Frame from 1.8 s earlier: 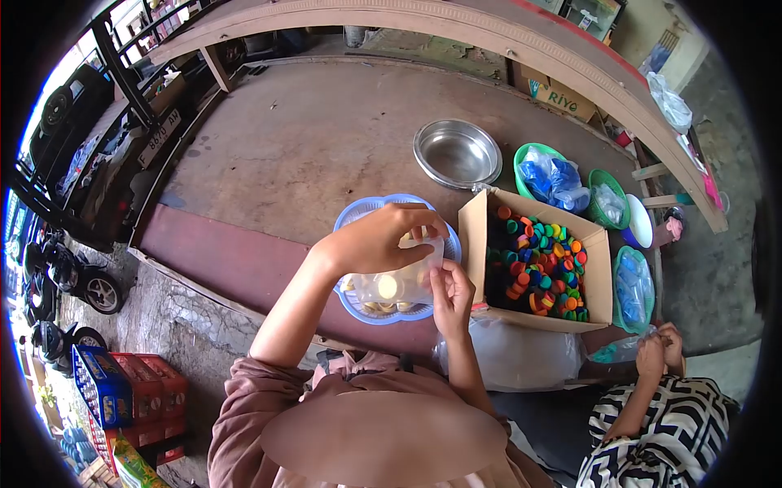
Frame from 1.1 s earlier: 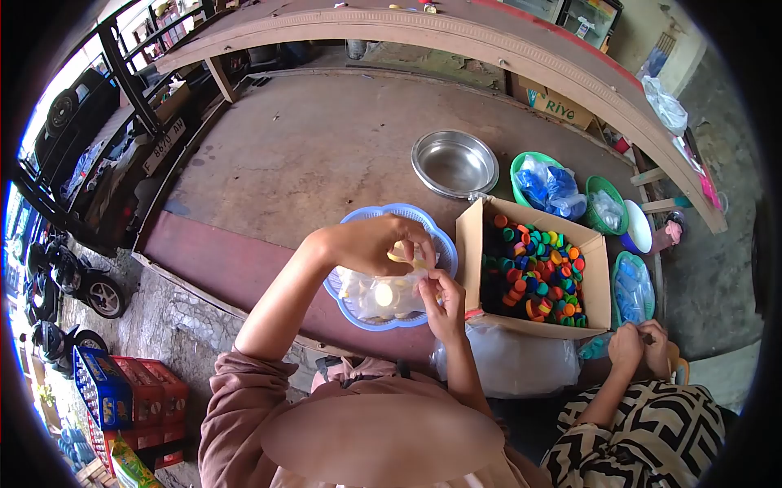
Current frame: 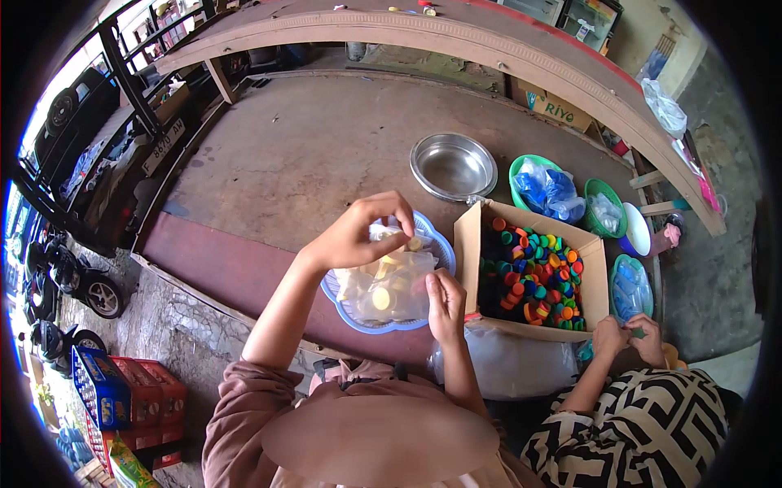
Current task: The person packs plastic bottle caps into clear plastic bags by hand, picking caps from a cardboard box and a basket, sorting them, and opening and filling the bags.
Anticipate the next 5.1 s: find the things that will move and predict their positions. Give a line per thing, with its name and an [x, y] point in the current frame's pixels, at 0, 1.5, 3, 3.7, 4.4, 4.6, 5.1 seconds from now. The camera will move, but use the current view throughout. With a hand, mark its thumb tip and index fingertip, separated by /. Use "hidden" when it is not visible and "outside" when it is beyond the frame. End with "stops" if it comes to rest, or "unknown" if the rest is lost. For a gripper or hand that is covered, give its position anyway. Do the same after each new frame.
clear plastic bag of yellow bottle caps: [393, 287] [397, 291] [367, 268] [400, 280] [420, 207] [404, 236] [392, 262]
left hand: [403, 246]/[406, 237] [371, 301]/[409, 296] [321, 259]/[337, 231] [382, 290]/[374, 287] [373, 226]/[375, 233] [366, 251]/[361, 261] [364, 259]/[363, 270]
right hand: [428, 276]/[423, 285] [429, 278]/[420, 285] [411, 298]/[399, 293] [446, 281]/[439, 277] [454, 224]/[442, 220] [435, 251]/[421, 255] [422, 272]/[418, 274]

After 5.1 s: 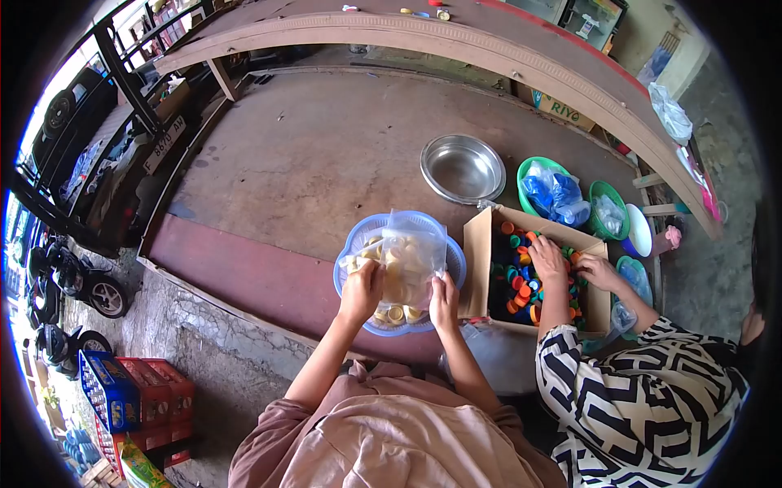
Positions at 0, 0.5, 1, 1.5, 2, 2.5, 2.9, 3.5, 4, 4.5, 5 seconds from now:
clear plastic bag of yellow bottle caps: [407, 268] [408, 271] [412, 263] [417, 253] [418, 264] [422, 260] [423, 266] [427, 272] [423, 279] stops
left hand: [381, 266]/[380, 277] [397, 252]/[386, 252] [397, 245]/[390, 248] [402, 240]/[399, 245] [406, 245]/[400, 255] [397, 233]/[389, 219] [398, 245]/[404, 239] [408, 260]/[406, 246] [403, 254]/[398, 247] [392, 248]/[390, 239] [391, 248]/[386, 248]
right hand: [435, 277]/[431, 279] [433, 277]/[432, 273] [435, 253]/[438, 256] [448, 247]/[452, 247] [443, 254]/[442, 254] [464, 241]/[475, 229] [464, 250]/[466, 247] [471, 267]/[474, 250] [471, 261]/[472, 253] [470, 262]/[473, 258] [474, 262]/[471, 262]

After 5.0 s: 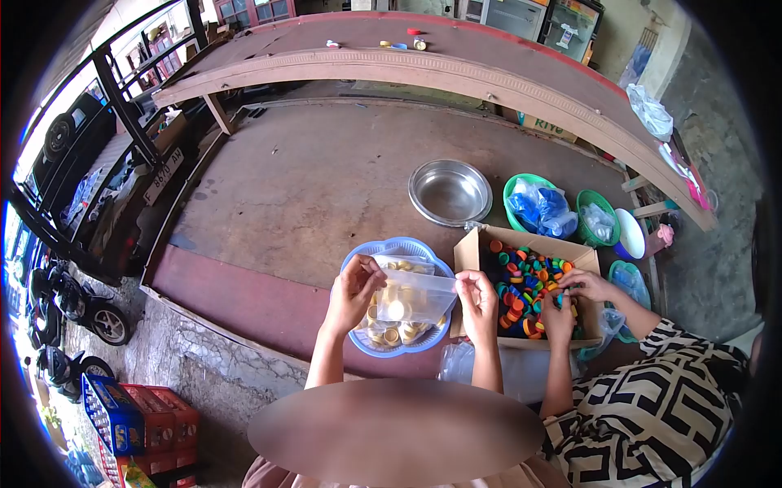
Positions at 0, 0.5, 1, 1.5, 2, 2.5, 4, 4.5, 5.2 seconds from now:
clear plastic bag of yellow bottle caps: [411, 298] [412, 301] [412, 303] [410, 305] [406, 308] [409, 309] [418, 313] [425, 314] [429, 312]
left hand: [379, 273]/[375, 272] [388, 294]/[389, 282] [381, 287]/[382, 283] [385, 296]/[386, 284] [385, 297]/[384, 287] [385, 301]/[388, 296] [418, 315]/[415, 295] [427, 314]/[424, 301] [433, 318]/[428, 305]
right hand: [460, 281]/[457, 281] [456, 292]/[452, 285] [452, 290]/[452, 280] [446, 296]/[446, 287] [437, 305]/[437, 294] [440, 299]/[441, 291] [434, 303]/[435, 293] [434, 324]/[453, 286] [438, 309]/[439, 299]

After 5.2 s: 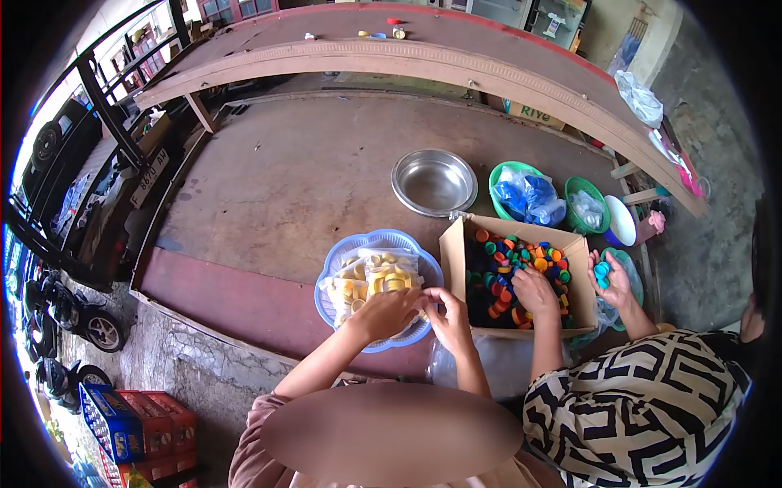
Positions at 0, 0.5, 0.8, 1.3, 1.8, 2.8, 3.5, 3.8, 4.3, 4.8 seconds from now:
clear plastic bag of yellow bottle caps: [413, 305] [402, 316] [402, 316] [409, 308] [402, 312] [388, 358] [383, 386] [384, 388] [377, 379] [391, 350]
left hand: [417, 312]/[412, 298] [404, 325]/[395, 304] [395, 319]/[389, 299] [391, 299]/[397, 292] [395, 322]/[396, 296] [372, 350]/[376, 341] [381, 399]/[378, 362] [377, 405]/[373, 370] [373, 391]/[374, 354] [380, 358]/[375, 331]
right hand: [423, 302]/[423, 292] [421, 310]/[418, 305] [422, 315]/[423, 301] [432, 302]/[425, 294] [401, 321]/[413, 304] [403, 345]/[400, 337] [385, 400]/[394, 366] [387, 404]/[394, 375] [382, 389]/[378, 361] [397, 344]/[394, 331]

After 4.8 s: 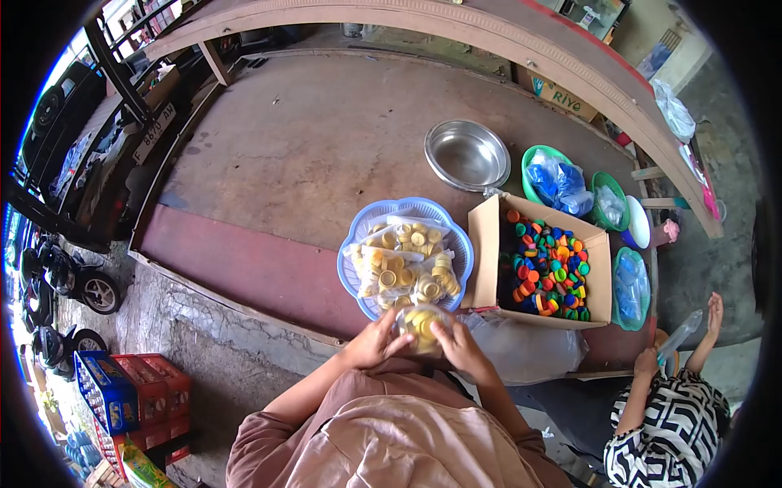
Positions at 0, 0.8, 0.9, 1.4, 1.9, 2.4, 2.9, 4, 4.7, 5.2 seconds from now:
clear plastic bag of yellow bottle caps: [422, 328] [413, 238] [415, 236] [419, 228] stops
empty clear plastic bag: hidden hidden hidden hidden [520, 346] [515, 351] [515, 358] [442, 322] [460, 326] [307, 324]
left hand: [411, 337]/[405, 307] [407, 210]/[390, 209] [413, 207]/[392, 194] [422, 226]/[408, 196] [400, 256]/[379, 227] [435, 313]/[429, 286] [436, 322]/[440, 317] [457, 301]/[452, 293] [406, 339]/[408, 311] [235, 345]/[218, 328]
right hand: [430, 323]/[425, 308] [420, 212]/[432, 215] [420, 210]/[431, 216] [443, 218]/[451, 208] [491, 339]/[502, 330] [491, 341]/[513, 340] [471, 354]/[477, 356] [480, 339]/[491, 319] [553, 279]/[547, 274] [420, 302]/[432, 271]

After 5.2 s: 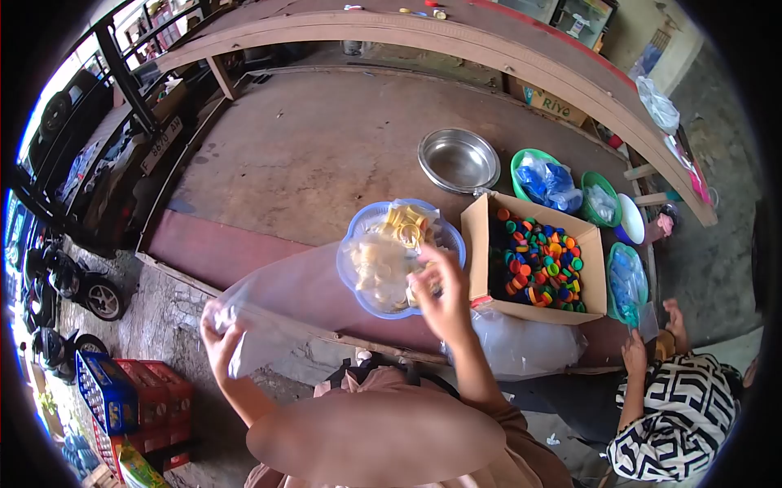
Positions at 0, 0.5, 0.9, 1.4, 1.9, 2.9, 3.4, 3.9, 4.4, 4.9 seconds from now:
empty clear plastic bag: [305, 299] [351, 317] [410, 313] [419, 348] [437, 336] [498, 356] [474, 334] [451, 321] [467, 326] [482, 327]
left hand: [238, 321]/[223, 308] [372, 323]/[344, 313] [410, 331]/[411, 328] [415, 341]/[423, 357] [424, 316]/[452, 332] [497, 353]/[502, 357] [445, 322]/[455, 314] [427, 305]/[438, 295] [445, 320]/[449, 310] [473, 332]/[468, 320]
right hand: [409, 279]/[419, 250] [379, 339]/[375, 311] [449, 312]/[454, 295] [449, 336]/[447, 324] [456, 330]/[447, 317] [501, 331]/[494, 317] [500, 308]/[488, 303] [464, 333]/[471, 309] [499, 313]/[497, 309] [481, 330]/[496, 310]

